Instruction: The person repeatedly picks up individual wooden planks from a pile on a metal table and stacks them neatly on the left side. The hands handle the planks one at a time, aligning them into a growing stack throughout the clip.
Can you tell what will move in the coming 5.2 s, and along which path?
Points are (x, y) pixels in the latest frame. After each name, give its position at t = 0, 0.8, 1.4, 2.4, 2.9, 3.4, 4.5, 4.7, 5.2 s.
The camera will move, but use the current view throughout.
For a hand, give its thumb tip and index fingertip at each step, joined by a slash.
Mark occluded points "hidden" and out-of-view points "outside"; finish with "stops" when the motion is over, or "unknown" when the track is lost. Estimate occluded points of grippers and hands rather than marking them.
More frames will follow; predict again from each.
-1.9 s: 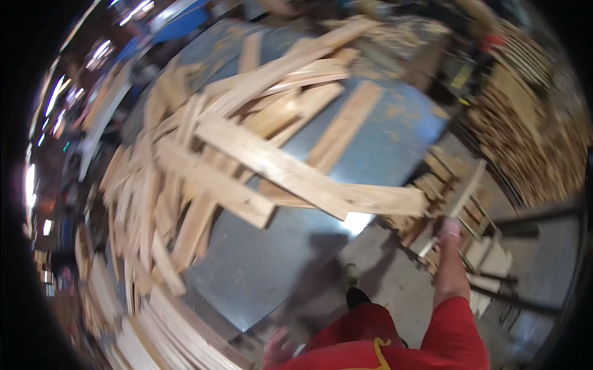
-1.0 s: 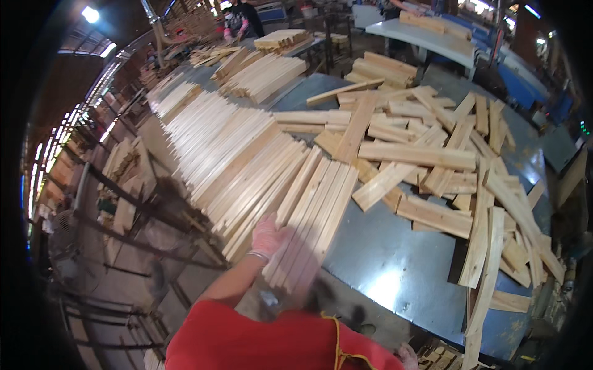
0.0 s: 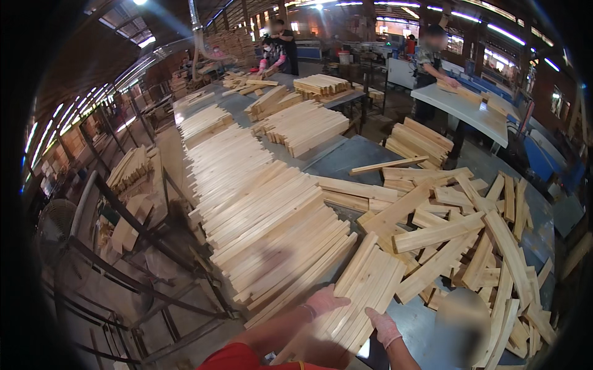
bundle of pale wooden planks: (352, 301) (360, 326) (337, 307) (330, 264) (286, 245) stops
pale wooden plank: hidden hidden (434, 293) (434, 293) (434, 293) (437, 295) (318, 254) (316, 245) (327, 273)
slim pale wooden plank: hidden hidden hidden hidden hidden hidden (467, 324) (467, 324) (499, 308)
left hand: (349, 301)/(329, 285) (333, 320)/(338, 290) (301, 303)/(300, 301) (292, 274)/(288, 250) (314, 326)/(325, 306) (315, 310)/(311, 295) (277, 301)/(286, 275) (272, 288)/(282, 265) (286, 300)/(297, 285)
right hand: (366, 309)/(369, 306) (378, 326)/(387, 314) (352, 336)/(357, 324) (331, 286)/(332, 279) (357, 281)/(368, 275) (427, 303)/(451, 286) (307, 293)/(315, 285) (339, 310)/(345, 304) (469, 330)/(484, 328)

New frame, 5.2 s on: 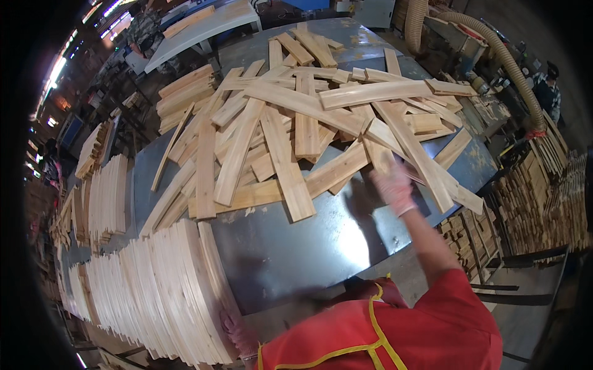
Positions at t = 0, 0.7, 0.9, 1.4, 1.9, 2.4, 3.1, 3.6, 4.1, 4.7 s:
slim pale wooden plank: (375, 143) (398, 187) (343, 225) (286, 274) (224, 289) (232, 295) (236, 287) (223, 290) (251, 276) (254, 282)
wide tan wooden plank: (375, 92) (375, 92) (375, 92) (375, 92) (308, 164) (267, 270) (262, 263) stops
left hand: (244, 317)/(230, 303) (300, 289)/(280, 271) (335, 280)/(311, 256) (291, 316)/(286, 322) (246, 313)/(235, 305) (264, 356)/(261, 353) (257, 353)/(261, 343) (228, 335)/(230, 324) (265, 328)/(245, 315) (257, 330)/(248, 308)
right hand: (375, 175)/(389, 157) (395, 179)/(399, 164) (349, 227)/(356, 209) (359, 199)/(354, 198) (353, 182)/(339, 151) (278, 250)/(266, 249) (258, 281)/(253, 260) (234, 287)/(241, 267) (252, 271)/(263, 269) (251, 272)/(263, 269)

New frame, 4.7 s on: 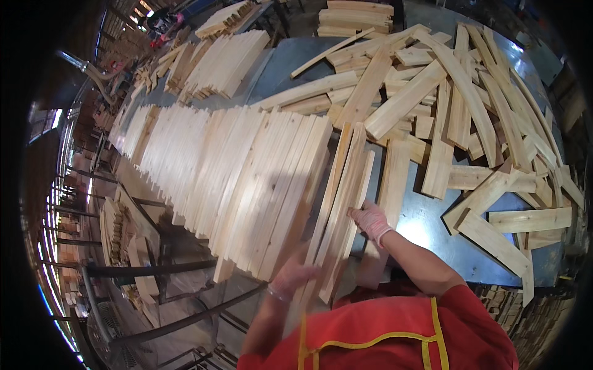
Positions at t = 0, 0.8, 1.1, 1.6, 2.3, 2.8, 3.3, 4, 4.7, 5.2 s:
slim pale wooden plank: (349, 222) (310, 211) (310, 211) (310, 211) hidden hidden hidden hidden hidden hidden
wide tan wooden plank: (388, 208) (388, 208) (388, 208) (371, 212) (258, 178) (248, 183) (252, 193) stops
long yellowish wooden plank: hidden hidden hidden hidden (457, 154) (407, 150) (384, 135) (339, 179) (321, 195) (310, 207)
wide pale wooden plank: hidden hidden hidden hidden hidden hidden hidden hidden (435, 142) (380, 182)
left hand: (320, 269)/(322, 241) (236, 217)/(223, 197) (319, 242)/(304, 214) (375, 263)/(346, 253) (252, 276)/(238, 260) (242, 252)/(220, 226) (376, 205)/(358, 176) (338, 272)/(340, 255) (302, 259)/(302, 239) (339, 253)/(340, 235)
right hand: (346, 211)/(356, 214) (380, 236)/(384, 211) (411, 271)/(411, 263) (471, 274)/(468, 275) (391, 178)/(389, 178) (400, 167)/(402, 161) (417, 173)/(417, 160) (450, 189)/(453, 149) (456, 211)/(468, 188) (440, 226)/(446, 202)

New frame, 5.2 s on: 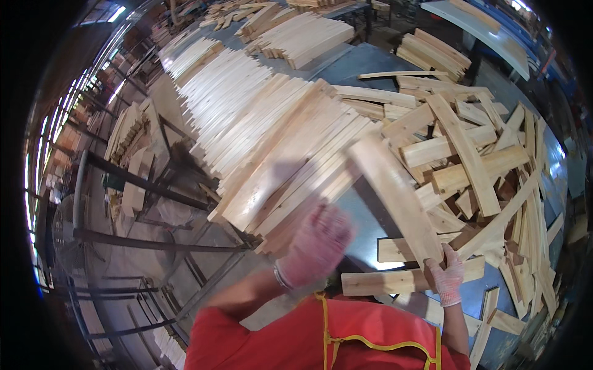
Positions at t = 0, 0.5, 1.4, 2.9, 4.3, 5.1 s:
wide pale wooden plank: (397, 202) (283, 159) (280, 154) stops
knotted wooden plank: (408, 249) (408, 249) (423, 248) (357, 187) (350, 196) (350, 196)
knotted wooden plank: (408, 279) (410, 279) (423, 276) (372, 194) (353, 201) (353, 201)
tan wooden plank: hidden hidden (404, 203) (410, 211) (355, 194) (357, 200)
long pale wooden plank: hidden hidden (451, 152) (451, 152) (448, 146) (370, 203)
left hand: (343, 239)/(353, 223) (274, 170)/(275, 162) (392, 261)/(393, 233) (332, 228)/(337, 204) (342, 224)/(346, 203) (324, 247)/(327, 227)
right hand: (429, 263)/(443, 245) (411, 273)/(424, 251) (388, 302)/(397, 285) (425, 244)/(436, 219) (448, 208)/(465, 195) (422, 321)/(434, 300)

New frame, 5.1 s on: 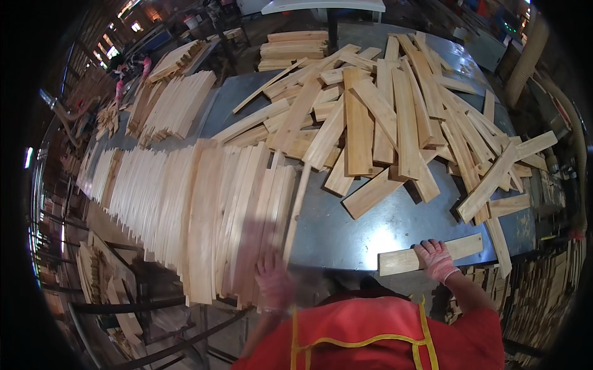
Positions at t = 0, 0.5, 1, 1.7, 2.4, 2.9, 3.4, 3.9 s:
long pale wooden plank: (296, 213) (287, 224) hidden hidden hidden hidden hidden hidden
whitish wooden plank: (431, 254) (351, 182) (290, 220) hidden hidden hidden hidden hidden
pale wooden plank: (406, 122) (406, 122) (400, 117) (297, 209) (297, 219) (297, 224) (297, 224) hidden
pale wooden plank: (488, 182) (488, 182) (488, 182) (448, 233) (440, 232) (348, 217) (308, 225) (304, 230)
brownish wooden plank: (378, 190) (378, 190) (378, 190) (378, 190) (378, 190) (378, 190) (362, 198) (360, 241)
left hand: (287, 271)/(277, 255) (356, 236)/(338, 218) (289, 248)/(276, 229) (307, 254)/(300, 247) (298, 251)/(289, 234) (311, 259)/(292, 237) (307, 264)/(296, 242) (303, 270)/(294, 245)
right hand: (423, 268)/(419, 245) (344, 207)/(361, 175) (397, 169)/(410, 141) (396, 276)/(390, 248) (428, 215)/(426, 195) (372, 171)/(372, 174) (363, 193)/(371, 197) (350, 259)/(355, 248)

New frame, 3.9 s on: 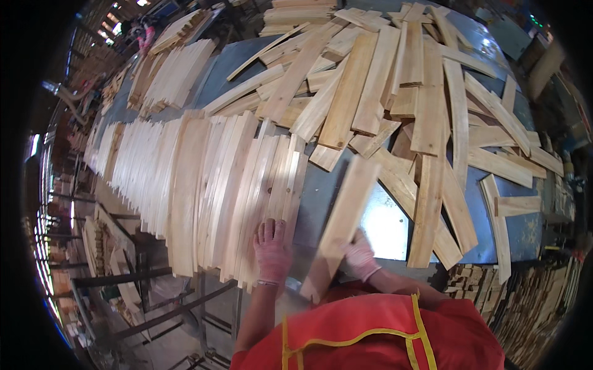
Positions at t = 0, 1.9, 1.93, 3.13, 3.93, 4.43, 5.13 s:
brownish wooden plank: (341, 227) (295, 229) (295, 229) hidden hidden hidden hidden
tan wooden plank: hidden (334, 239) (334, 238) (257, 206) (256, 211) stops
pair of pale wooden planks: hidden (338, 169) (338, 169) (338, 169) (347, 141) (355, 146) (308, 218)
left hand: (288, 246)/(279, 221) (326, 272)/(319, 247) (324, 274)/(318, 248) (242, 276)/(241, 267) (335, 217)/(323, 204) (350, 197)/(348, 189) (331, 271)/(320, 248)
right hand: (336, 240)/(343, 228) (334, 237)/(339, 229) (337, 237)/(340, 230) (309, 221)/(316, 199) (357, 216)/(355, 200) (434, 203)/(438, 201) (309, 234)/(324, 218)

